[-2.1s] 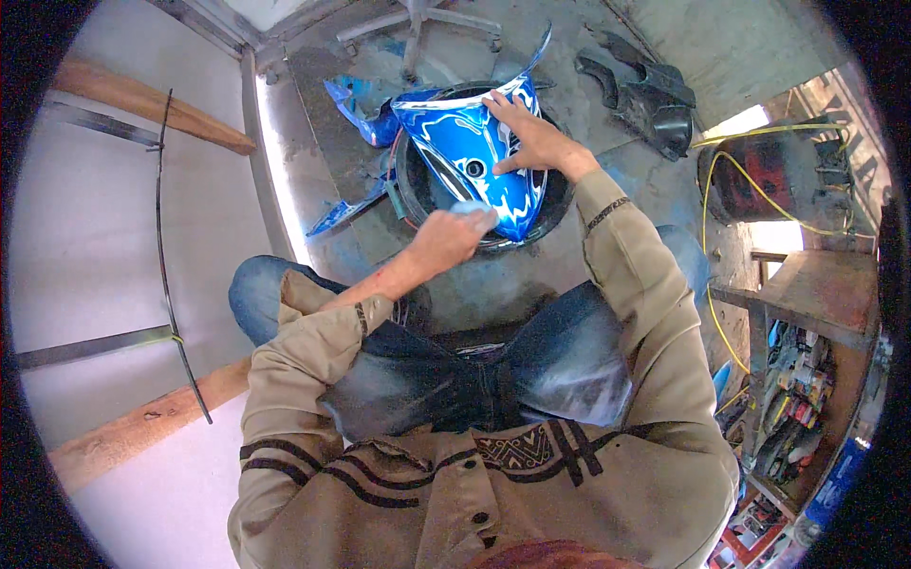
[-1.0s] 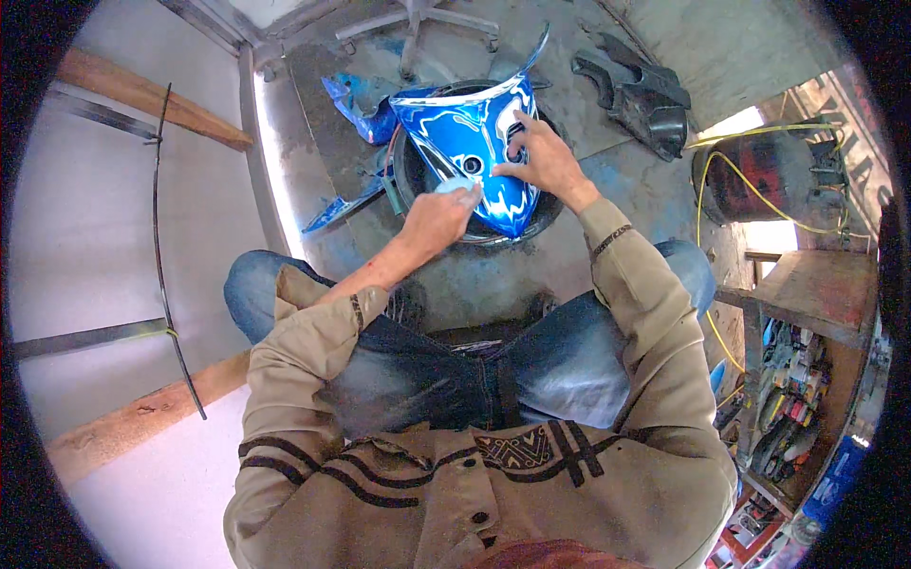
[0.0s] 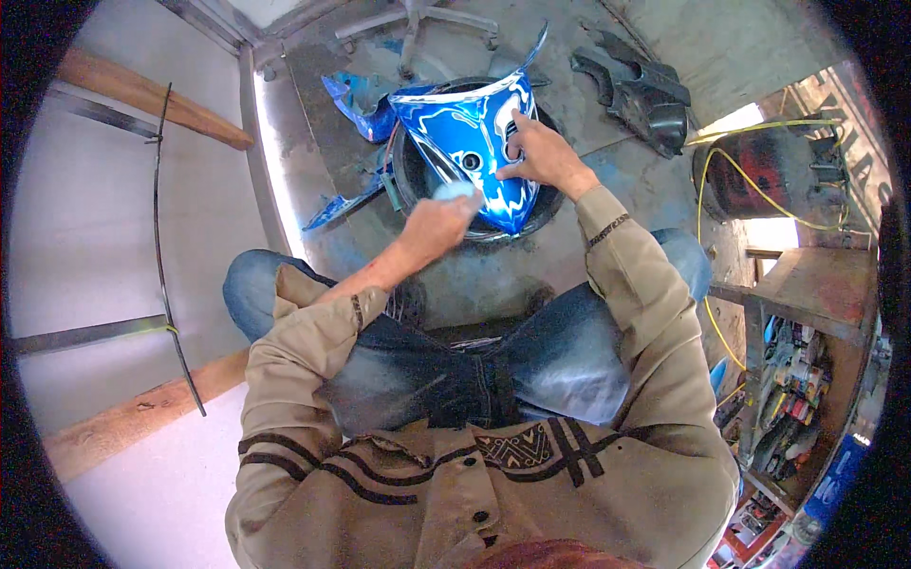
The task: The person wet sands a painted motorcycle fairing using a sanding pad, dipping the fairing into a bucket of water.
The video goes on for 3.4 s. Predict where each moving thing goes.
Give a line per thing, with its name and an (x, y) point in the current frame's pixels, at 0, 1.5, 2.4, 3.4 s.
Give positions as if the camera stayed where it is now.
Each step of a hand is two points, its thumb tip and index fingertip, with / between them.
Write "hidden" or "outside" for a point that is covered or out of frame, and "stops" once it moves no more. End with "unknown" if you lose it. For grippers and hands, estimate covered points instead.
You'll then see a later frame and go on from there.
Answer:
right hand: (502, 175)/(519, 154) (501, 174)/(515, 113) (501, 175)/(518, 152) (500, 174)/(516, 150)

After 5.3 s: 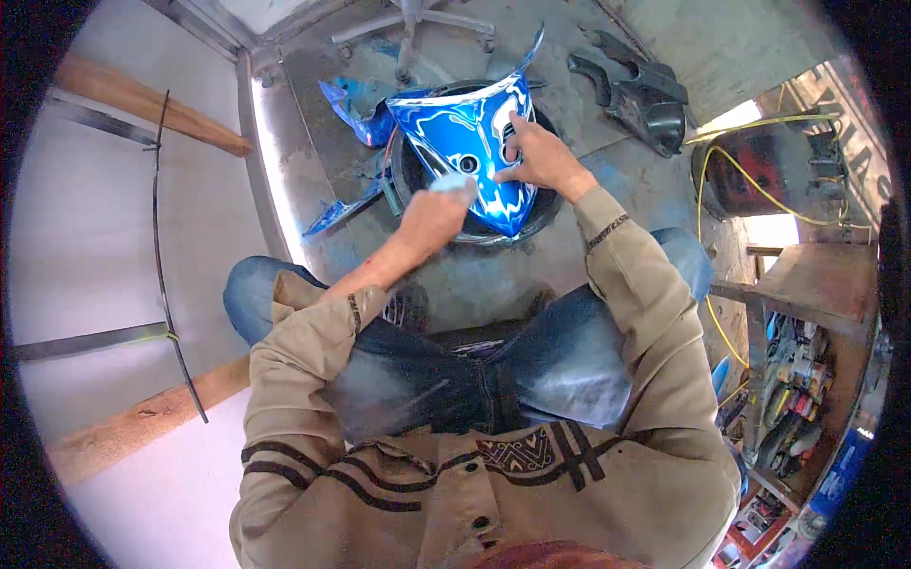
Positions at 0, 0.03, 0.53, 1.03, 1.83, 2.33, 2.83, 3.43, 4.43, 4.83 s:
round blue and red sanding pad: (453, 184) (460, 194) (457, 185) (471, 211) (456, 184) (473, 214) (454, 188) (440, 166) (441, 162) (445, 169)
left hand: (460, 198)/(470, 175) (465, 207)/(477, 186) (465, 208)/(481, 188) (471, 219)/(487, 200) (468, 211)/(481, 192) (477, 223)/(493, 206) (464, 203)/(474, 183) (453, 177)/(462, 160) (450, 162)/(440, 138) (455, 167)/(451, 146)
right hand: (501, 179)/(513, 144) (502, 178)/(514, 139) (503, 177)/(519, 110) (504, 175)/(516, 128) (503, 176)/(516, 113) (503, 175)/(519, 151) (501, 176)/(518, 156) (501, 176)/(517, 150) (502, 177)/(519, 158) (502, 177)/(520, 157)

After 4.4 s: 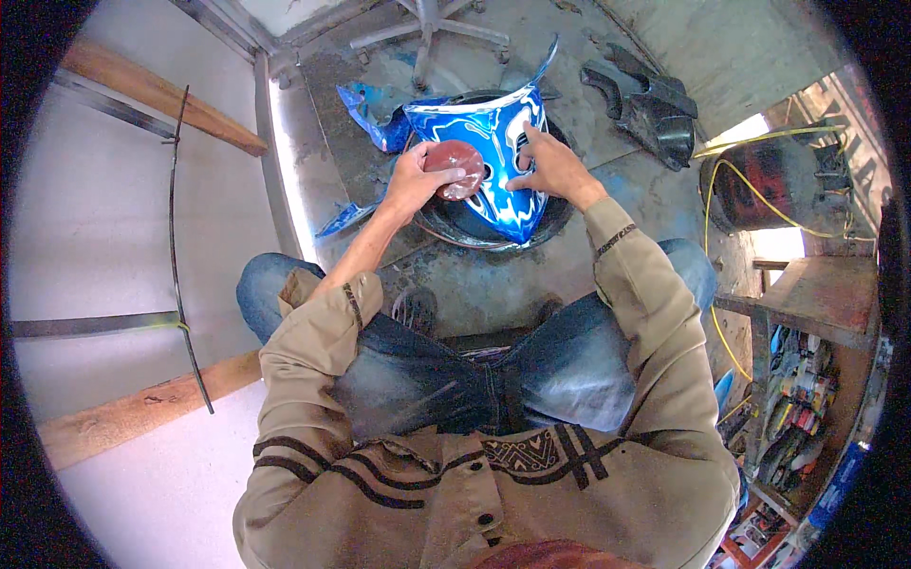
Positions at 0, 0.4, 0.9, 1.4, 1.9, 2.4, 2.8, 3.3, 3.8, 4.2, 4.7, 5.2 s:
round blue and red sanding pad: (454, 169) (457, 176) (459, 179) (475, 187) (491, 224) (480, 208) (474, 193) (482, 216) (490, 223) (478, 196) (484, 211) (486, 215)
left hand: (462, 169)/(453, 146) (467, 175)/(464, 154) (467, 176)/(467, 160) (473, 186)/(474, 180) (485, 223)/(494, 211) (482, 221)/(500, 210) (477, 203)/(493, 194) (479, 219)/(499, 211) (483, 227)/(501, 219) (479, 216)/(496, 207) stops
right hand: (513, 186)/(530, 167) (513, 186)/(530, 166) (514, 184)/(529, 160) (514, 185)/(527, 151) (513, 186)/(529, 160) (513, 185)/(526, 134) (514, 186)/(531, 135) (513, 188)/(530, 168) (514, 186)/(530, 134) (514, 185)/(532, 166) (513, 185)/(527, 152) (514, 188)/(532, 166)

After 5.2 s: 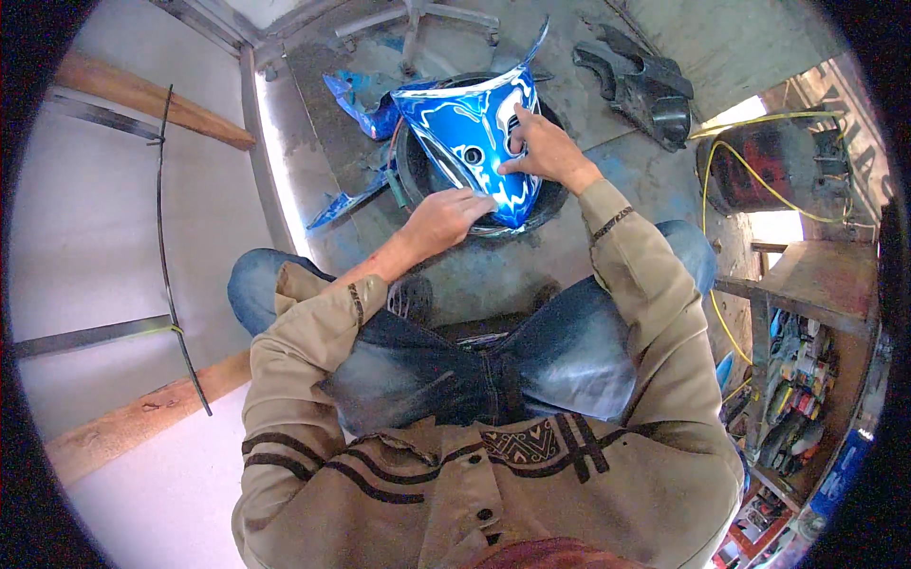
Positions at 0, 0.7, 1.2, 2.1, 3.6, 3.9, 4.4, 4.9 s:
round blue and red sanding pad: (477, 201) (465, 174) (475, 197) (469, 183) (466, 176) (466, 177) (473, 195) (479, 206)
right hand: (506, 171)/(523, 148) (505, 169)/(523, 149) (505, 167)/(517, 128) (506, 167)/(521, 116) (506, 170)/(520, 145) (504, 170)/(523, 151) (506, 167)/(517, 124) (505, 167)/(516, 120)

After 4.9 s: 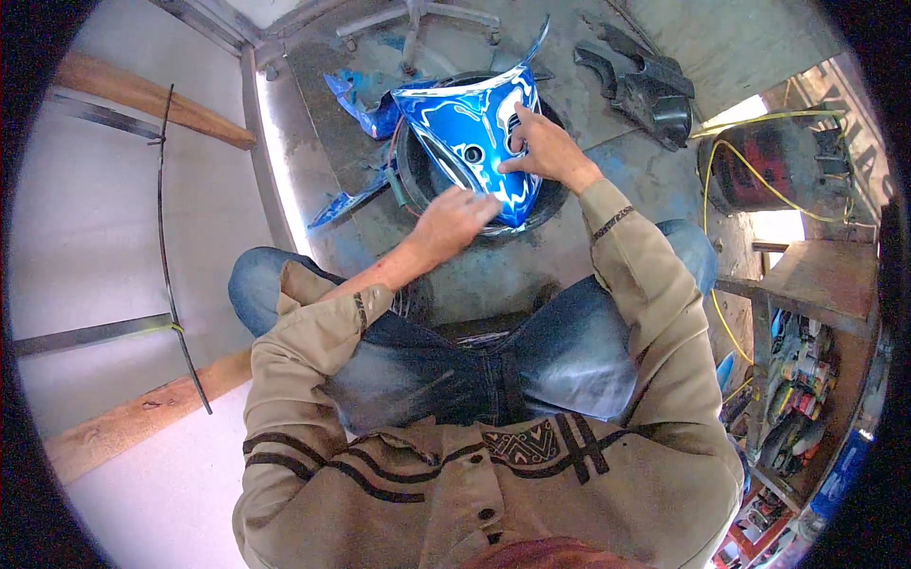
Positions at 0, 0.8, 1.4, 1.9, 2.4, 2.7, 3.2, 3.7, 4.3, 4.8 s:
round blue and red sanding pad: (480, 203) (473, 182) (481, 201) (453, 165) (454, 166) (461, 166) (470, 190) (473, 197) (477, 198) (463, 177)
left hand: (479, 205)/(496, 194) (479, 198)/(489, 188) (482, 206)/(493, 196) (465, 153)/(459, 143) (470, 157)/(471, 151) (472, 167)/(478, 155) (479, 202)/(485, 190) (477, 209)/(489, 191) (478, 204)/(486, 190) (474, 196)/(482, 180)
right hand: (506, 165)/(517, 118) (508, 166)/(521, 106) (507, 164)/(519, 117) (507, 164)/(521, 100) (507, 166)/(520, 131) (506, 166)/(525, 148) (506, 166)/(524, 147) (506, 166)/(524, 147) (507, 166)/(524, 145) (506, 164)/(517, 127)

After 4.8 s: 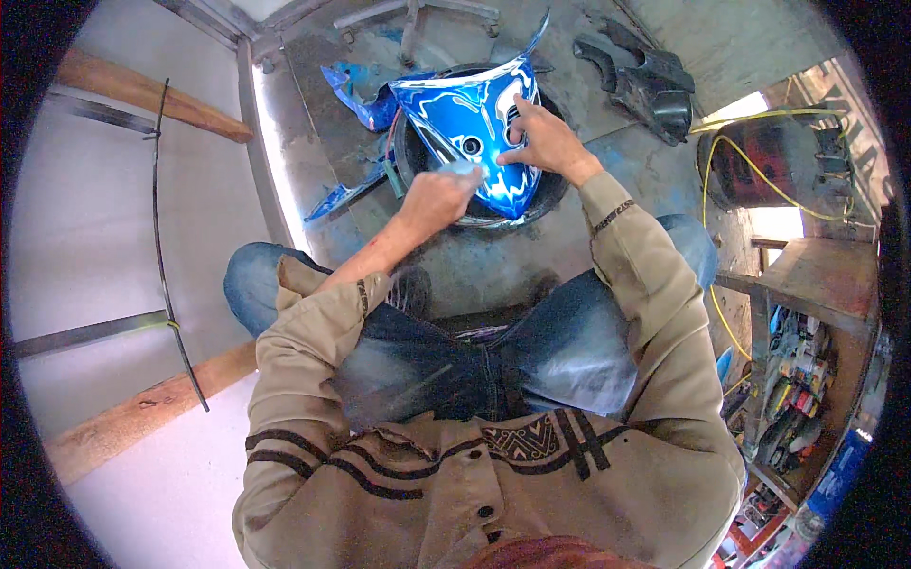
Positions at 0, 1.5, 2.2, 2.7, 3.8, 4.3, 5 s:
round blue and red sanding pad: (461, 171) (471, 190) (460, 169) (478, 202) (461, 168) (477, 202) (479, 190)
left hand: (472, 190)/(481, 174) (475, 201)/(487, 187) (472, 188)/(481, 176) (477, 204)/(487, 192) (475, 191)/(483, 173) (475, 210)/(490, 194) (481, 205)/(496, 189)
right hand: (505, 159)/(516, 122) (503, 163)/(518, 140) (505, 158)/(522, 93) (505, 161)/(522, 138) stops

